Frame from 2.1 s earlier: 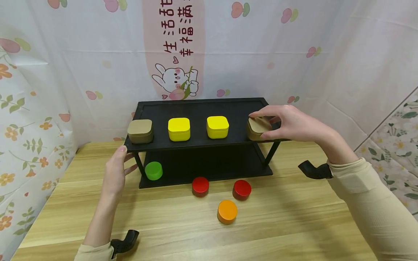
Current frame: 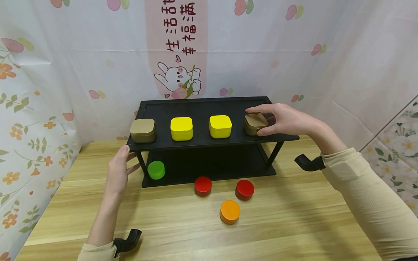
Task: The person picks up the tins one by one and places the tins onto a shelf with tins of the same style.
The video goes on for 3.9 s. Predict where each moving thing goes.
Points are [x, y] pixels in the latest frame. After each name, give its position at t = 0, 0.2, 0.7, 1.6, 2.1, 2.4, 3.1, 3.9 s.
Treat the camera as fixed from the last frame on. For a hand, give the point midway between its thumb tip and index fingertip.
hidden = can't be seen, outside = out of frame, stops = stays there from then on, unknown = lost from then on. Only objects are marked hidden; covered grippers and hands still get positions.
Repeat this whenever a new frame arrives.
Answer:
right hand: [255, 123] [255, 123] [259, 121] [266, 131] [257, 143] [246, 151] [223, 168] [204, 177]

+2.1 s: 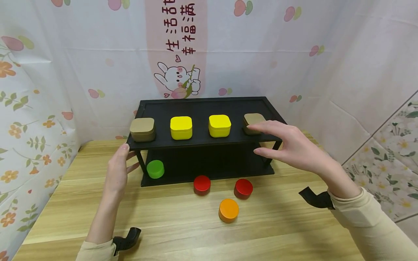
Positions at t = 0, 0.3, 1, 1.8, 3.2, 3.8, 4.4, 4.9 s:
red round tin: [202, 185] [202, 185] [202, 185] [202, 185] [202, 185] [201, 182] [192, 174] [187, 171]
right hand: [256, 142] [245, 150] [222, 166] [204, 176] [201, 186] [200, 183] [191, 176] [186, 171]

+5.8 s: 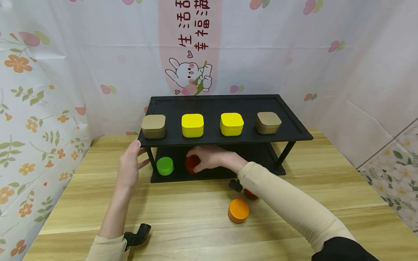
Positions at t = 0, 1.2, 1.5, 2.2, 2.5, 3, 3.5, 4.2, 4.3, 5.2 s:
right hand: [192, 164] [191, 163] [195, 161] [211, 164] [220, 167] [228, 171] [237, 174] [246, 179] [247, 181] [251, 188]

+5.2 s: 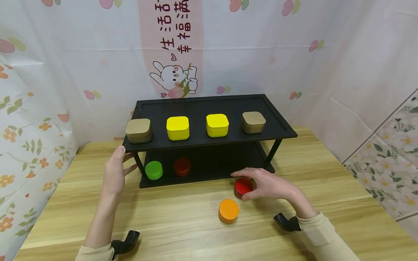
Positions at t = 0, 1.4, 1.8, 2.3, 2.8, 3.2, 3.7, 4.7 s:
red round tin: [243, 188] [243, 188] [241, 185] [238, 179] [232, 172] [227, 168] [223, 165] [218, 162]
right hand: [240, 188] [243, 190] [241, 188] [236, 180] [230, 174] [226, 169] [221, 165] [216, 163]

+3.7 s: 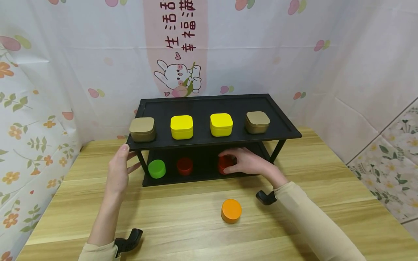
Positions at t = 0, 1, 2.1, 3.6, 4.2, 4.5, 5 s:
right hand: [224, 165] [219, 163] [221, 159] [235, 169] [236, 174] [236, 175] [231, 182]

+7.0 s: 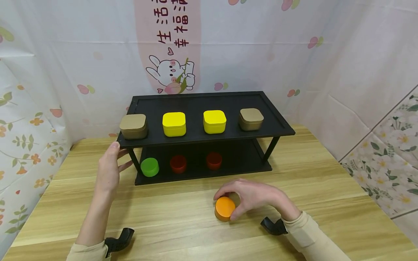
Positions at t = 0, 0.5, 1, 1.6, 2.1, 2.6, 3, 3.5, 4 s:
orange round tin: [225, 209] [225, 209] [224, 207] [227, 198] [231, 190] [235, 178] [238, 171] [242, 164] [245, 161]
right hand: [223, 212] [224, 212] [224, 209] [226, 200] [230, 192] [234, 180] [238, 172] [242, 163] [246, 160]

